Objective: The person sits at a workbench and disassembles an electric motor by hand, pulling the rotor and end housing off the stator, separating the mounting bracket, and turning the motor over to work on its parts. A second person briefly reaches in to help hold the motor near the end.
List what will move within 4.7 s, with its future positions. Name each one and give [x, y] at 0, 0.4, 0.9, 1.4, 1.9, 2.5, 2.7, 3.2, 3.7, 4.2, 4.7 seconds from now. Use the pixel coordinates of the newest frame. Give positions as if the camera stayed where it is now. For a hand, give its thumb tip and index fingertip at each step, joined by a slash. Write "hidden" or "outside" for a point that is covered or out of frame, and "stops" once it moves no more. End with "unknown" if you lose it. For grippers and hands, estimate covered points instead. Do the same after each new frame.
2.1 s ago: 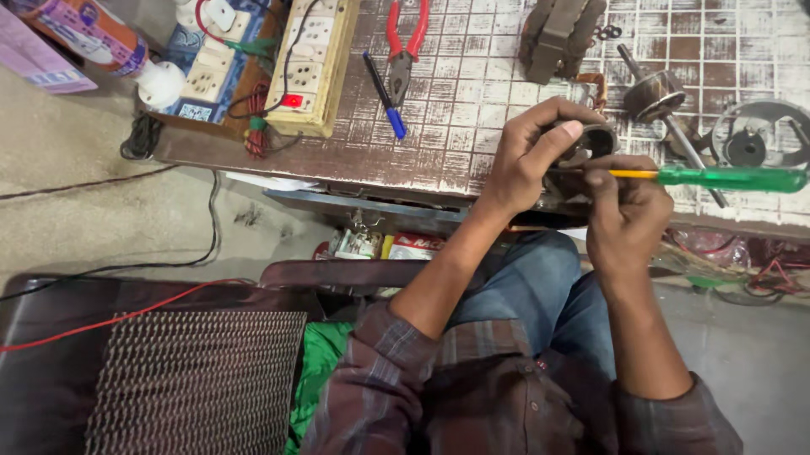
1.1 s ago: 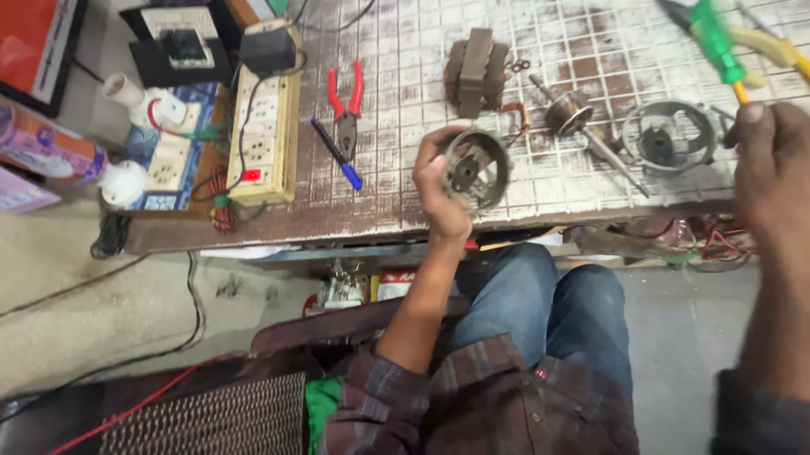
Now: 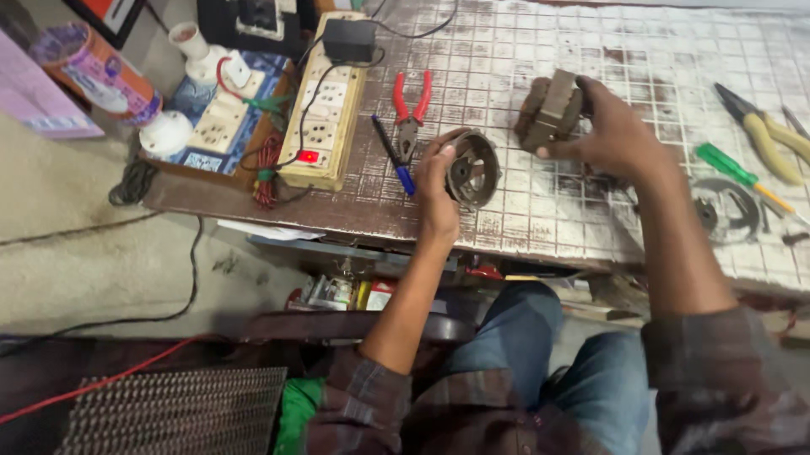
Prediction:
dark metal motor end housing: [471, 168] [458, 141] [479, 184] [534, 210] [535, 204] [519, 204] [512, 206] [506, 207] [502, 209] [490, 185] [489, 190]
motor stator with copper windings: [552, 114] [548, 99] [572, 194] [563, 215] [554, 207] [542, 206] [537, 206] [530, 207] [527, 210] [510, 193] [502, 204]
left hand: [445, 151]/[461, 133] [420, 130]/[440, 121] [444, 173]/[466, 146] [545, 233]/[532, 176] [544, 234]/[532, 178] [529, 235]/[518, 177] [522, 234]/[511, 179] [516, 234]/[505, 181] [512, 240]/[501, 184] [514, 225]/[504, 159] [502, 226]/[495, 168]
right hand: [545, 157]/[579, 81] [538, 138]/[589, 92] [585, 224]/[588, 174] [562, 249]/[574, 191] [549, 243]/[559, 187] [540, 240]/[547, 190] [535, 241]/[543, 190] [527, 243]/[534, 192] [519, 246]/[531, 195] [504, 219]/[529, 180] [518, 243]/[556, 198]

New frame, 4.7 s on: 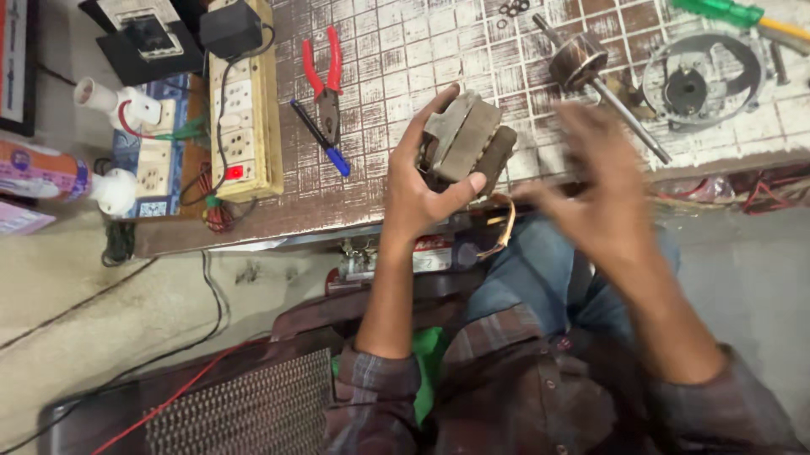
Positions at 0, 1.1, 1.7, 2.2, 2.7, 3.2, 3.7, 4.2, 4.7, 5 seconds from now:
dark metal motor end housing: [445, 129] [435, 108] [422, 109] [417, 112] [414, 119] [409, 117] [416, 124] [416, 130] [412, 133] [414, 139]
motor stator with copper windings: [475, 143] [468, 126] [452, 123] [445, 124] [443, 127] [440, 127] [445, 138] [446, 142] stops
rotor with steel shaft: [578, 61] [575, 139] [491, 142] [480, 137] [475, 143] [465, 143] [477, 159] [478, 160] [474, 164] [480, 159]
left hand: [478, 179]/[448, 90] [458, 140]/[436, 84] [448, 141]/[424, 87] [442, 140]/[418, 86] [442, 145]/[420, 91] [436, 146]/[413, 93] [445, 159]/[419, 103] [451, 165]/[419, 107] [445, 169]/[415, 113] [456, 164]/[410, 109]
right hand: [513, 196]/[555, 108] [629, 186]/[641, 161] [541, 175]/[554, 160] [525, 166]/[534, 149] [516, 170]/[517, 152] [487, 161]/[489, 144] [499, 176]/[499, 160] [494, 178]/[502, 164] [489, 177]/[501, 181] [513, 178]/[506, 155]

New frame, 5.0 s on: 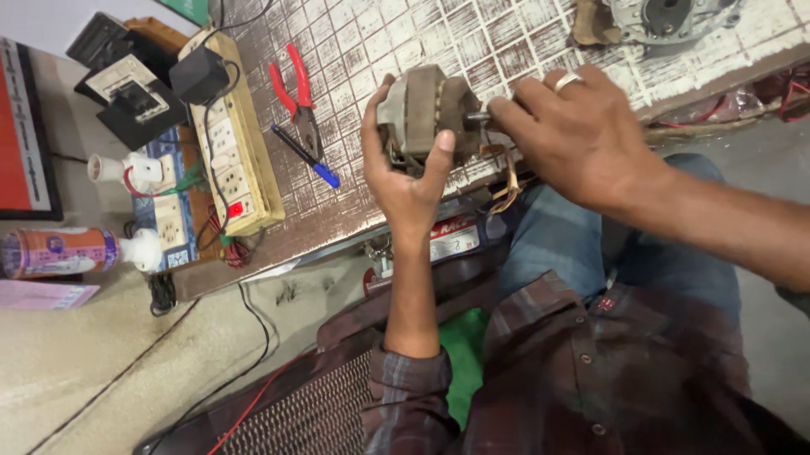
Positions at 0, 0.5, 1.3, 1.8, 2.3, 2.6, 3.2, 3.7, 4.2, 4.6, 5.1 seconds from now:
dark metal motor end housing: [395, 116] [370, 110] [384, 105] [377, 110] [357, 147] [326, 160] [315, 163] [362, 229] [373, 256] [364, 249] [335, 228]
motor stator with copper windings: [433, 116] [405, 109] [419, 111] [413, 112] [383, 142] [343, 147] [327, 165] [374, 240] [402, 276] [404, 263] [371, 242]
rotor with steel shaft: [473, 119] [447, 119] [454, 119] [451, 115] [455, 139] [437, 123] [408, 98] [420, 173] [389, 200] [440, 290] [381, 277]
left hand: [447, 132]/[384, 84] [452, 138]/[365, 83] [460, 144]/[379, 83] [457, 139]/[368, 88] [433, 169]/[333, 126] [403, 173]/[259, 149] [365, 222]/[276, 143] [387, 278]/[348, 199] [376, 309]/[378, 212] [353, 292]/[390, 222] [312, 264]/[361, 204]
right hand: [517, 130]/[502, 106] [464, 126]/[470, 105] [480, 137]/[497, 126] [486, 139]/[484, 109] [457, 142]/[468, 126] [465, 113]/[469, 113] [463, 131]/[465, 115] [452, 232]/[455, 205] [479, 271]/[481, 272] [450, 306]/[462, 298] [446, 324]/[460, 313]

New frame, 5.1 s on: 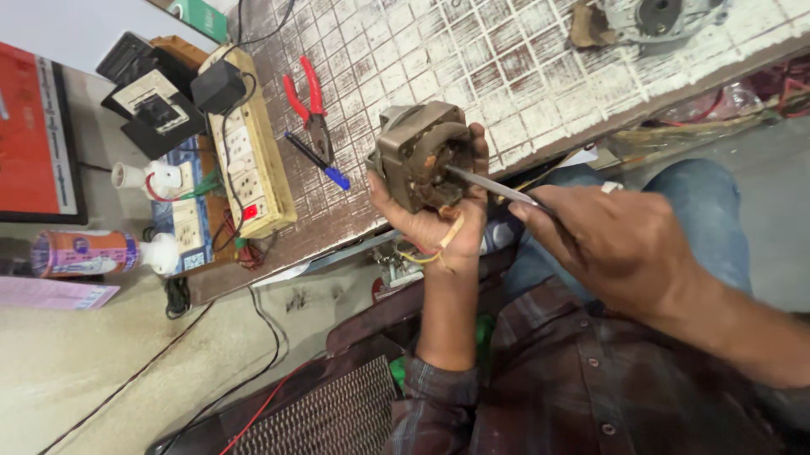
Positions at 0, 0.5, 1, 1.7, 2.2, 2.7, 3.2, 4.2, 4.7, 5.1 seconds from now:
dark metal motor end housing: [390, 142] [373, 142] [371, 141] [374, 144] [390, 157] [434, 148] [439, 155] [483, 123] [463, 142] [453, 157]
motor stator with copper windings: [428, 157] [406, 161] [404, 163] [408, 165] [431, 162] [473, 151] [479, 148] [532, 108] [505, 129] [494, 147]
rotor with steel shaft: [451, 171] [424, 171] [425, 174] [428, 177] [461, 161] [510, 154] [519, 140] [446, 127] [428, 144] [420, 159]
silver motor end housing bracket: [661, 16] [661, 16] [661, 16] [661, 16] [661, 16] [661, 16] [661, 16] [661, 16] [661, 16] [667, 44]
left hand: [367, 178]/[417, 118] [348, 181]/[393, 120] [346, 186]/[393, 125] [347, 192]/[396, 131] [381, 198]/[416, 138] [403, 193]/[434, 152] [415, 211]/[440, 185] [426, 208]/[356, 168] [443, 225]/[329, 159] [452, 241]/[339, 171]
right hand: [525, 218]/[543, 203] [487, 221]/[527, 222] [477, 217]/[514, 221] [480, 229]/[523, 229] [538, 190]/[546, 154] [508, 219]/[501, 165] [510, 192]/[504, 166] [502, 177]/[510, 151] [635, 141]/[671, 101] [663, 124]/[696, 72]

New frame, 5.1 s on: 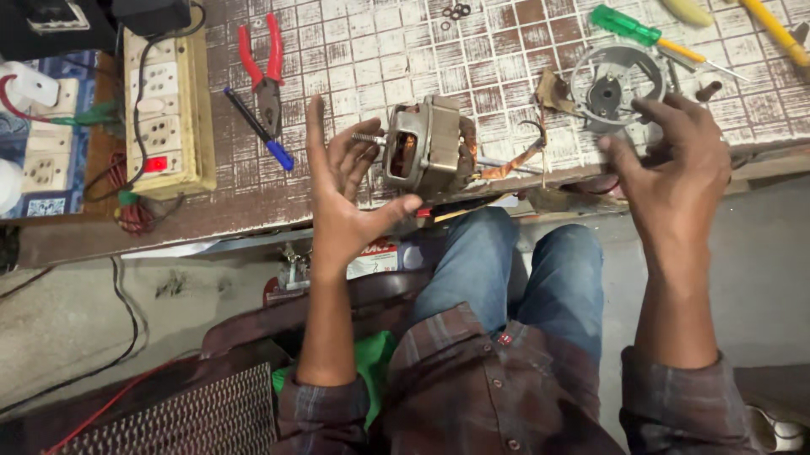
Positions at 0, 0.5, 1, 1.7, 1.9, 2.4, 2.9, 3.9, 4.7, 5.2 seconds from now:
dark metal motor end housing: [404, 145] [407, 146] [389, 164] [389, 164] [389, 164] [389, 164] [394, 169] [385, 197] [380, 209] [378, 226]
motor stator with copper windings: [443, 147] [445, 149] [429, 166] [429, 166] [429, 166] [429, 166] [435, 171] [426, 207] [413, 229] [408, 257]
rotor with steel shaft: [370, 138] [370, 139] [356, 157] [356, 157] [356, 157] [356, 157] [356, 164] [502, 238] [486, 262] [454, 288]
silver motor end housing bracket: [618, 86] [708, 69] [620, 184] [538, 316] [541, 322] [602, 165] [570, 161] [585, 204] [537, 217] [518, 228]
left hand: [420, 202]/[308, 101] [421, 190]/[319, 100] [342, 245]/[315, 199] [511, 383]/[500, 363] [519, 392]/[512, 370] [419, 351]/[326, 255] [397, 280]/[316, 142] [451, 288]/[382, 250] [444, 281]/[374, 245] [478, 315]/[457, 288]
right hand: [609, 145]/[648, 104] [755, 114]/[719, 130] [650, 239]/[606, 238] [535, 398]/[582, 306] [528, 394]/[569, 314] [584, 232]/[655, 172] [549, 216]/[627, 140] [573, 293]/[619, 205] [530, 286]/[537, 201] [509, 297]/[541, 225]

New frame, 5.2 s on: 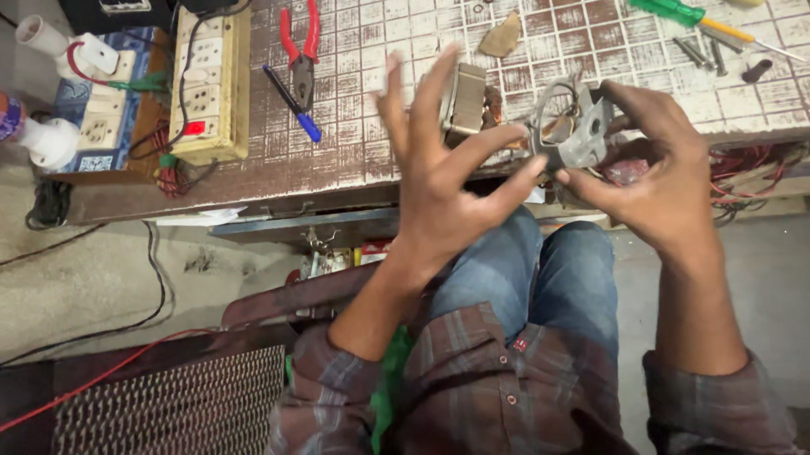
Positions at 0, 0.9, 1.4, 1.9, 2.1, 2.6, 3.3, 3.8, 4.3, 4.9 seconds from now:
dark metal motor end housing: [426, 112] [429, 122] [429, 122] [429, 122] [429, 122] [429, 122] [402, 128] [343, 112] [326, 98] [336, 94]
motor stator with copper windings: [468, 104] hidden hidden hidden hidden hidden [432, 127] [382, 106] [365, 84] [368, 78]
rotor with steel shaft: [495, 132] [423, 125] [423, 125] [423, 125] [423, 125] [423, 125] [479, 125] [419, 93] [393, 61] [385, 49]
silver motor end housing bracket: [572, 125] [561, 153] [573, 147] [579, 154] [578, 156] [556, 150] [536, 134] [522, 93] [485, 66] [507, 68]
brown paper scrap: [502, 37] [503, 41] [440, 36] stops
left hand: [534, 172]/[516, 135] [552, 152]/[554, 141] [538, 166]/[541, 147] [558, 155]/[568, 108] [577, 132]/[567, 96] [554, 153]/[514, 71] [445, 170]/[460, 85] [411, 159]/[398, 68] [400, 144]/[383, 49] [402, 137]/[388, 46]
right hand: [564, 172]/[604, 85] [550, 202]/[603, 118] [549, 191]/[608, 103] [554, 197]/[622, 110] [555, 200]/[628, 116] [530, 191]/[596, 114] [519, 178]/[576, 98] [498, 146]/[556, 49] [483, 117]/[514, 16] [513, 127]/[526, 34]

